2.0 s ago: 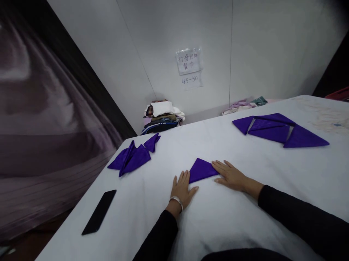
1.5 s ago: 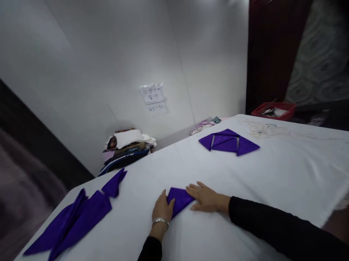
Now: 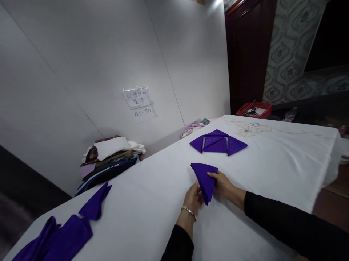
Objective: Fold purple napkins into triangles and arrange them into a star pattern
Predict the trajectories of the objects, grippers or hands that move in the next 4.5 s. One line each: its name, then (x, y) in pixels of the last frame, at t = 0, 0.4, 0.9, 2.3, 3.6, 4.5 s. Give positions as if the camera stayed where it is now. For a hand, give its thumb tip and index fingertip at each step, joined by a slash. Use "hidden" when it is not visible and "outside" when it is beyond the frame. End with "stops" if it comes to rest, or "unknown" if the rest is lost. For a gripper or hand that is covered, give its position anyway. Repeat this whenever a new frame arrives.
purple napkin folded into a triangle: (206, 180) (211, 188) (211, 168) (215, 158) (213, 157) (212, 159)
left hand: (198, 180)/(200, 183) (206, 192)/(204, 184) (201, 165)/(203, 160) (211, 160)/(207, 153) (218, 164)/(216, 156) (202, 152)/(198, 150)
right hand: (208, 174)/(208, 171) (216, 177)/(213, 175) (217, 164)/(217, 163) (236, 155)/(232, 151) (221, 163)/(215, 155) (220, 164)/(214, 156)

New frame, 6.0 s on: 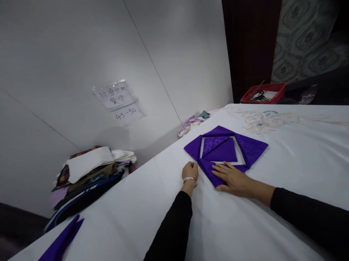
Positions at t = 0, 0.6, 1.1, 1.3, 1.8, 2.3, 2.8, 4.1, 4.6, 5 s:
purple napkin folded into a triangle: (215, 173) (216, 174) (213, 173) (214, 173) (221, 171) (226, 171) (225, 171) (225, 166) stops
left hand: (195, 163)/(197, 164) (203, 162)/(199, 159) (201, 162)/(199, 160) (201, 163)/(199, 160) (227, 188)/(225, 175) (226, 180)/(217, 164) (224, 178)/(215, 165) outside outside outside

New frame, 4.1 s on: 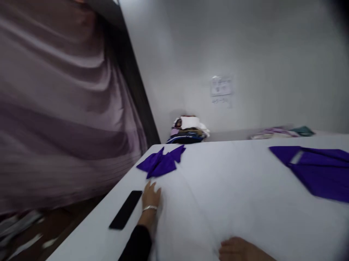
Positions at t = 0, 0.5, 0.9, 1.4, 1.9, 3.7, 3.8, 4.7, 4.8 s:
purple cloth napkin: (165, 166) (165, 165) (181, 170) (199, 191) (212, 211) (258, 173) (253, 193) (251, 234) (254, 235)
left hand: (157, 188)/(155, 184) (163, 171)/(160, 166) (187, 187)/(188, 187) (206, 217)/(204, 205) (215, 229)/(220, 230) (169, 169)/(170, 174) (176, 188)/(174, 193) (197, 220)/(201, 221) (194, 238)/(199, 242)

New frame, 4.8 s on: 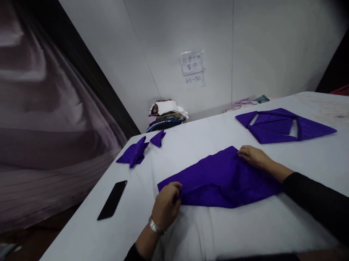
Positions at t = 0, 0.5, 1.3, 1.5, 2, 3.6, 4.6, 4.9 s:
purple cloth napkin: (218, 181) (208, 195) (213, 197) (212, 188) (224, 178) (221, 181) (216, 167) (216, 167)
left hand: (174, 198)/(178, 198) (176, 246)/(185, 242) (166, 180)/(167, 182) (162, 171)/(163, 173) (193, 165)/(193, 158) (168, 209)/(171, 209) (176, 154)/(176, 156) (175, 155)/(174, 155)
right hand: (239, 154)/(237, 156) (257, 192)/(249, 186) (230, 153)/(229, 154) (232, 146)/(232, 146) (235, 138)/(235, 139) (310, 177)/(303, 170) (240, 137)/(238, 135) (237, 137)/(236, 135)

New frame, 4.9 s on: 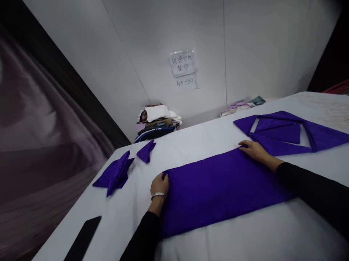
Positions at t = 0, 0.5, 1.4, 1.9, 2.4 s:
purple cloth napkin: (217, 189) (217, 188) (213, 188) (211, 188) (206, 184)
left hand: (167, 174)/(166, 173) (163, 175)/(160, 173) (217, 224)/(208, 196) (172, 231)/(172, 211) (190, 177)/(182, 168)
right hand: (240, 148)/(237, 145) (241, 148)/(240, 143) (239, 216)/(227, 190) (288, 203)/(275, 178) (210, 175)/(208, 161)

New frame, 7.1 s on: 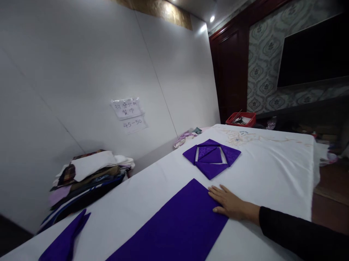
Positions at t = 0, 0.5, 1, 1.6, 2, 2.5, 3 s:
purple cloth napkin: (176, 228) (176, 228) (176, 228) (174, 253) (176, 259) (180, 246) (178, 247)
right hand: (215, 211)/(207, 193) (220, 238)/(206, 212) (227, 248)/(210, 231) (221, 228)/(209, 224) (225, 244)/(211, 228) outside/(156, 236) (197, 195)/(195, 183)

